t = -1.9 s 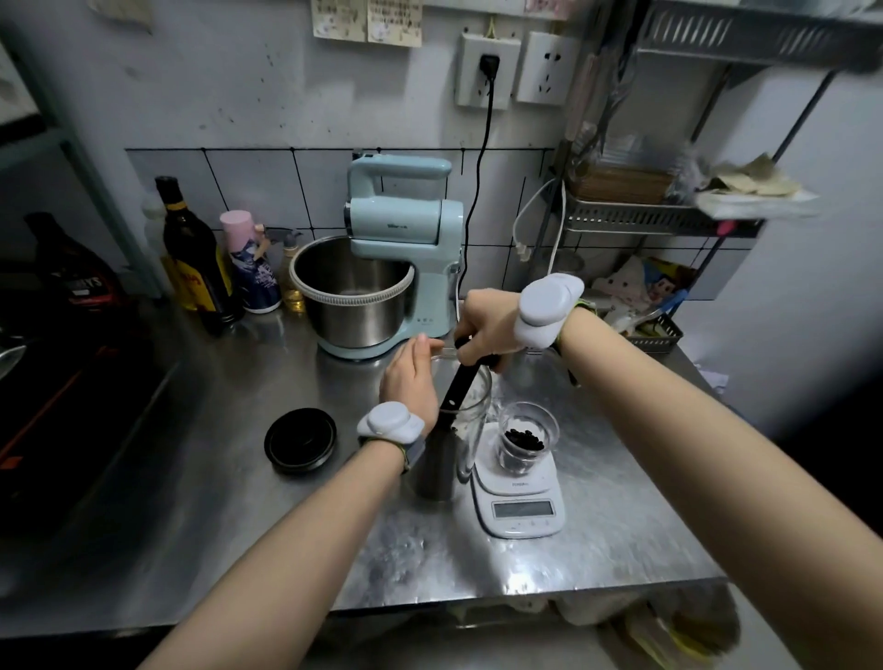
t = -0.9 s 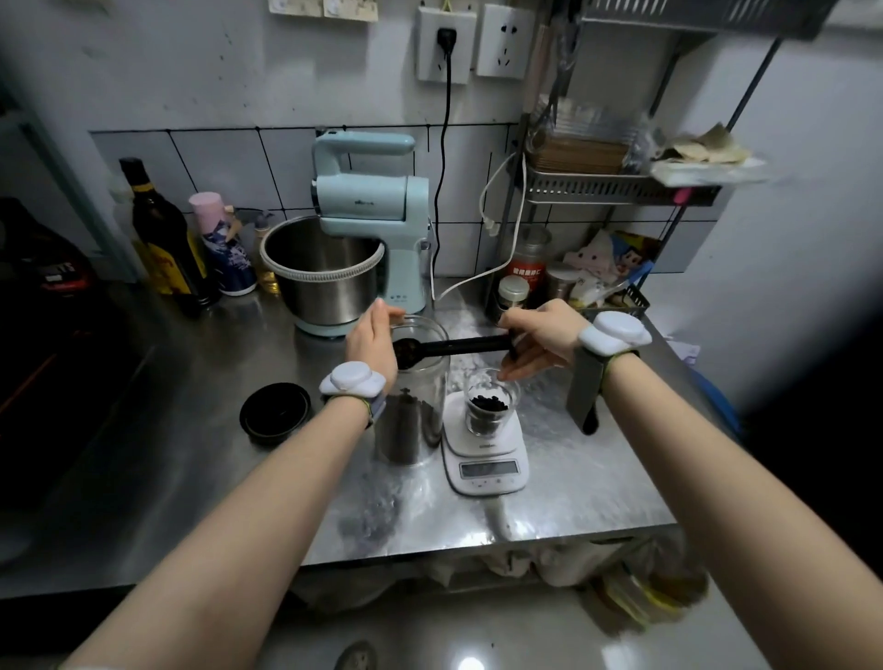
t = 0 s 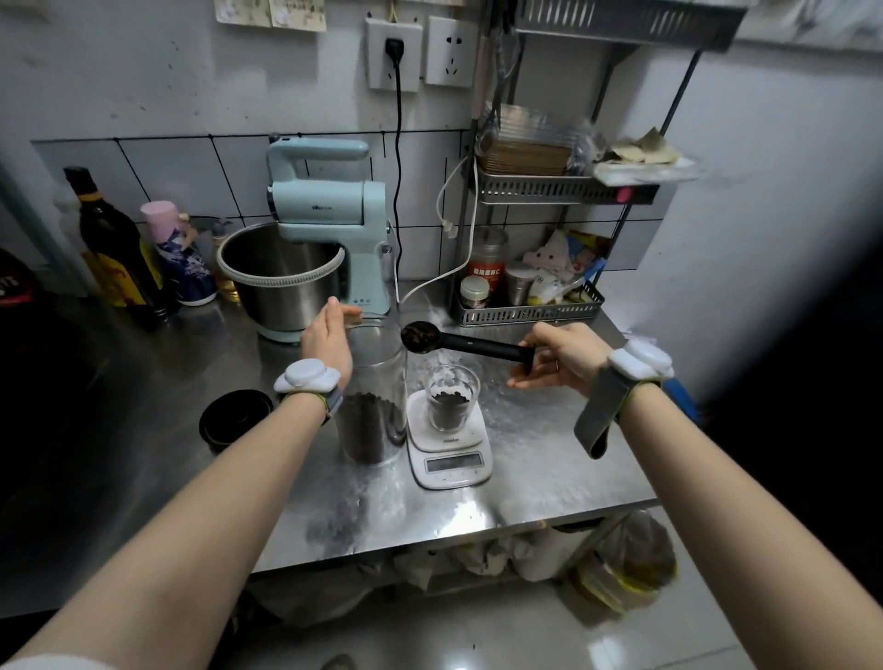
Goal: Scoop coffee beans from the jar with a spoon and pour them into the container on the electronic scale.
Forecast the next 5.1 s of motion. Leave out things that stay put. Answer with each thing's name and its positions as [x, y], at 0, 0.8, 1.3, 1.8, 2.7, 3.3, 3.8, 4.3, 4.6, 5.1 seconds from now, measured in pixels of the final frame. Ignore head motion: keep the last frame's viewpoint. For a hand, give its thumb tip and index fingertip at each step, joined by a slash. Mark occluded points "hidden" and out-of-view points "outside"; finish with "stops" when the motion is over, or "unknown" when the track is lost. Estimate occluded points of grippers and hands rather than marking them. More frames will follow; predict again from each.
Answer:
black long-handled measuring spoon: [468, 345] [493, 394] [486, 396] [483, 393] [480, 328] [377, 325] [352, 357] [357, 359] [360, 361] [364, 363]
left hand: [331, 298]/[365, 313] [328, 301]/[362, 315] [332, 299]/[361, 313] [333, 299]/[361, 314] [331, 306]/[361, 313] [342, 327]/[361, 312] [338, 326]/[359, 308] [337, 331]/[361, 315] stops
right hand: [523, 341]/[523, 355] [521, 392]/[531, 394] [507, 389]/[524, 386] [504, 409]/[496, 380] [485, 313]/[493, 286] [360, 314]/[379, 298] [381, 329]/[364, 344] [349, 343]/[346, 347] [347, 338]/[346, 332] [344, 330]/[348, 337]

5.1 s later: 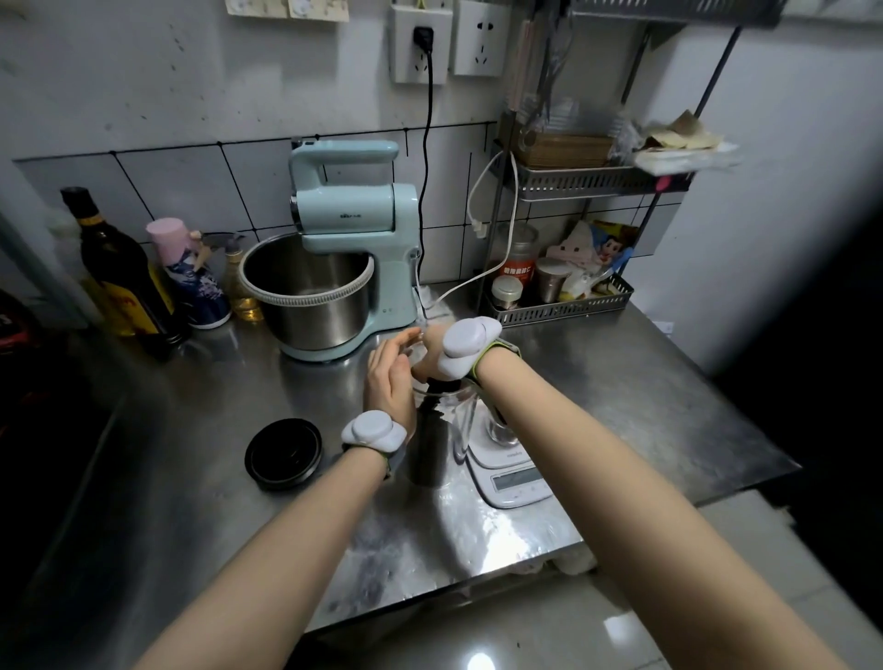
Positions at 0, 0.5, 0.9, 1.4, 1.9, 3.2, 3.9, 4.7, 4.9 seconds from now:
black long-handled measuring spoon: [440, 388] [435, 382] [446, 374] [482, 371] [501, 362] [557, 384] [526, 375] [521, 374] [518, 374]
left hand: [401, 356]/[422, 332] [400, 356]/[416, 337] [399, 360]/[413, 335] [399, 355]/[415, 338] [399, 355]/[415, 338] [381, 395]/[385, 405] [384, 432]/[388, 425] stops
right hand: [413, 353]/[420, 361] [431, 335]/[429, 332] [448, 327]/[471, 331] [498, 329]/[529, 345] [551, 341]/[564, 350] [575, 360]/[593, 379] [523, 375]/[523, 358] [517, 364]/[518, 347] [514, 365]/[514, 349]

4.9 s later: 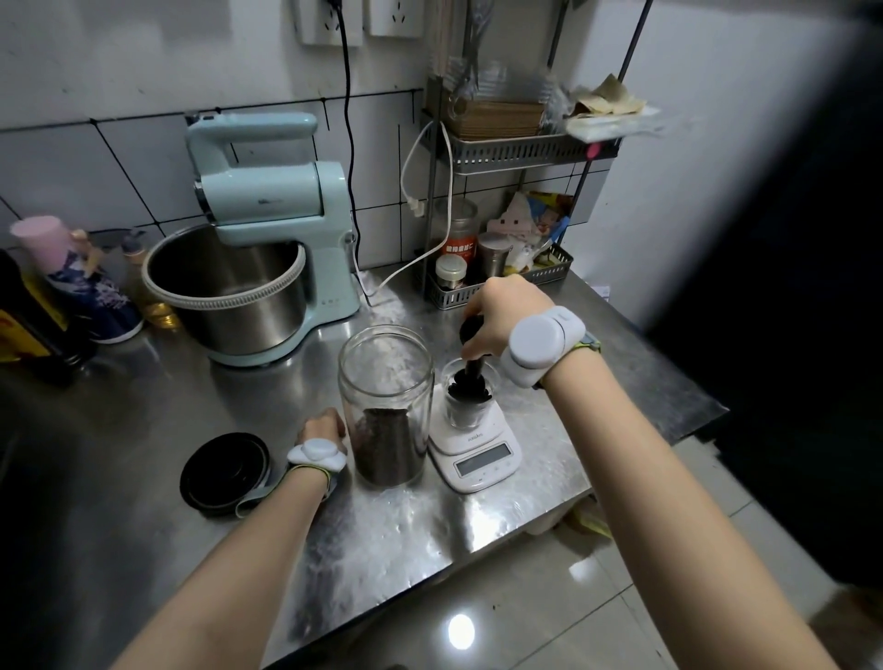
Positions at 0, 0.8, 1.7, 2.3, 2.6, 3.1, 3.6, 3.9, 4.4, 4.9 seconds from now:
black long-handled measuring spoon: [472, 359] [477, 356] [426, 292] [383, 384] [375, 384] [382, 386] [389, 388] [380, 372] [406, 365] [427, 366]
left hand: [336, 437]/[339, 430] [334, 405]/[332, 414] [341, 315]/[365, 332] [370, 334]/[375, 345] [368, 326]/[375, 353] [365, 328]/[390, 337] [359, 329]/[381, 354] [360, 328]/[390, 339] [361, 322]/[379, 336] [338, 315]/[367, 335]
right hand: [467, 351]/[465, 334] [476, 335]/[484, 329] [427, 262]/[428, 253] [371, 370]/[375, 351] [376, 348]/[376, 347] [366, 400]/[354, 389] [367, 377]/[356, 367] [362, 345]/[385, 350] [404, 331]/[430, 338] [458, 329]/[472, 334]

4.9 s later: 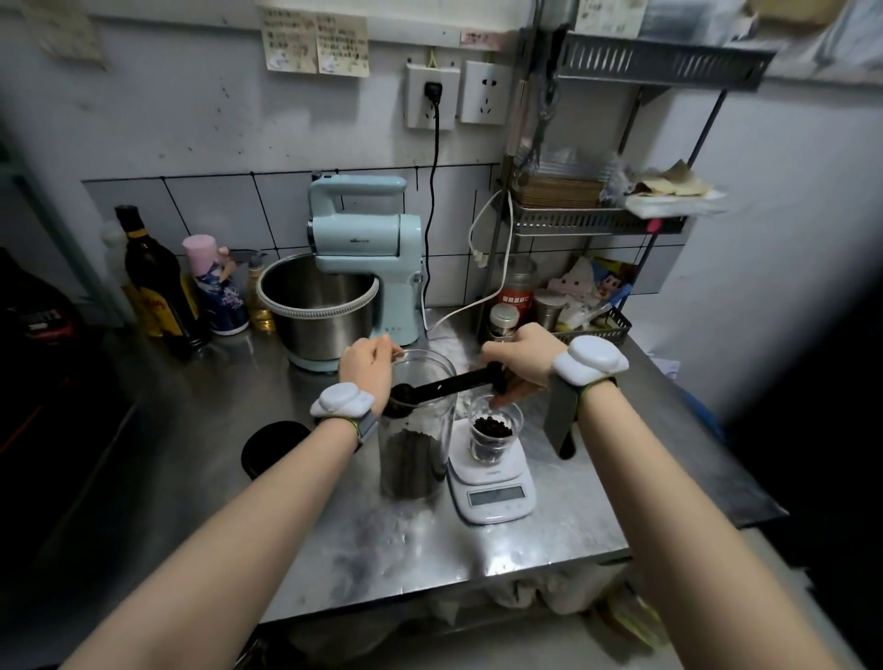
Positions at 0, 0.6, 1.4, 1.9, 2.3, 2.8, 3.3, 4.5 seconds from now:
black long-handled measuring spoon: [446, 387] [476, 385] [544, 405] [547, 425] [535, 418] [521, 413] [526, 379] [436, 389]
left hand: [385, 334]/[406, 355] [378, 353]/[397, 357] [376, 353]/[395, 356] [375, 352]/[394, 357] [375, 352]/[395, 358] [374, 350]/[393, 357] [375, 352]/[393, 356] [394, 379]/[421, 357]
right hand: [478, 361]/[489, 367] [526, 383]/[532, 395] [595, 408]/[604, 424] [569, 416]/[577, 435] [545, 424]/[555, 403] [548, 417]/[527, 398] [527, 360]/[524, 330] [423, 373]/[432, 354]

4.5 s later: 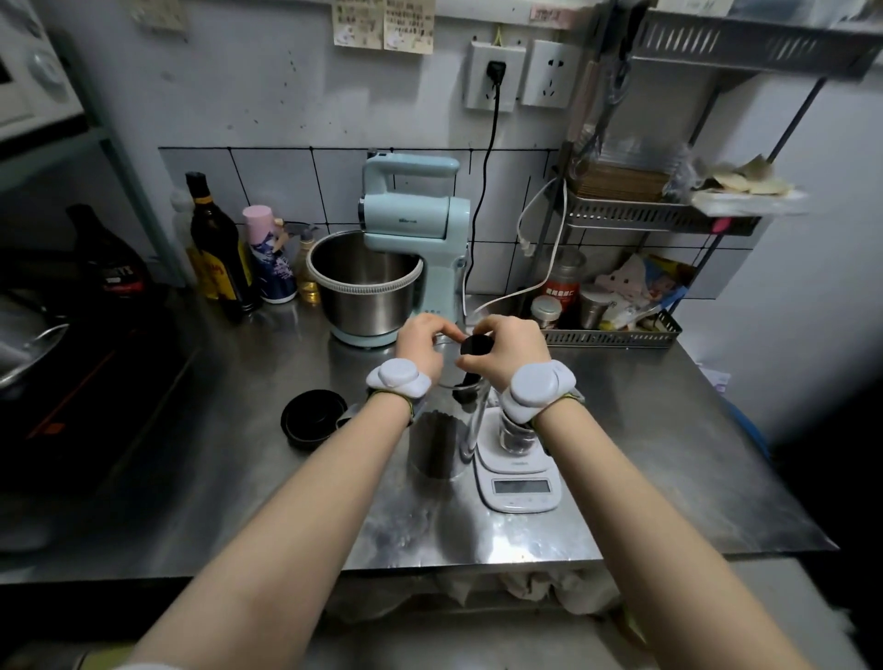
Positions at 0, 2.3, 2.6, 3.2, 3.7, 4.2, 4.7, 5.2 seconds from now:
black long-handled measuring spoon: [472, 373] [449, 376] [451, 366] [483, 367] [501, 364] [537, 364] [579, 395] [575, 402]
left hand: [431, 359]/[460, 341] [436, 341]/[459, 327] stops
right hand: [460, 356]/[471, 338] [437, 346]/[454, 344] [444, 335]/[466, 337] [519, 348]/[529, 358] [551, 352]/[554, 361] [594, 366]/[592, 374] [631, 400]/[636, 412] [606, 390]/[607, 403]

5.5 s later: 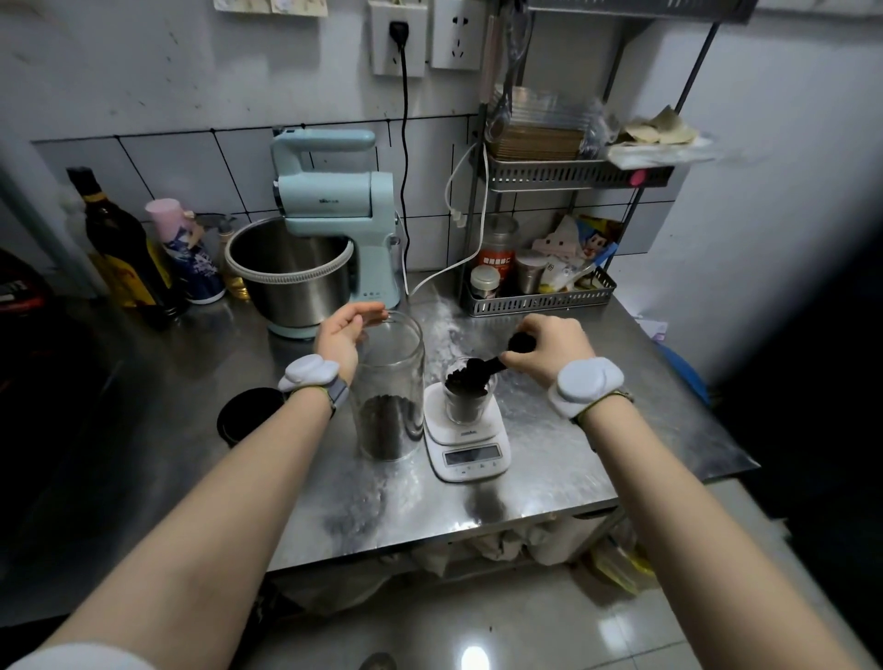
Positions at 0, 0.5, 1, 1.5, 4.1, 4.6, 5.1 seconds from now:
black long-handled measuring spoon: [497, 362] [471, 359] [470, 337] [408, 282] [381, 353] [395, 341] [414, 344]
right hand: [504, 353]/[514, 344] [474, 358]/[466, 339] [465, 334]/[467, 312] [403, 258]/[404, 234] [364, 324]/[385, 321] [403, 310]/[418, 322] [444, 316]/[456, 331]

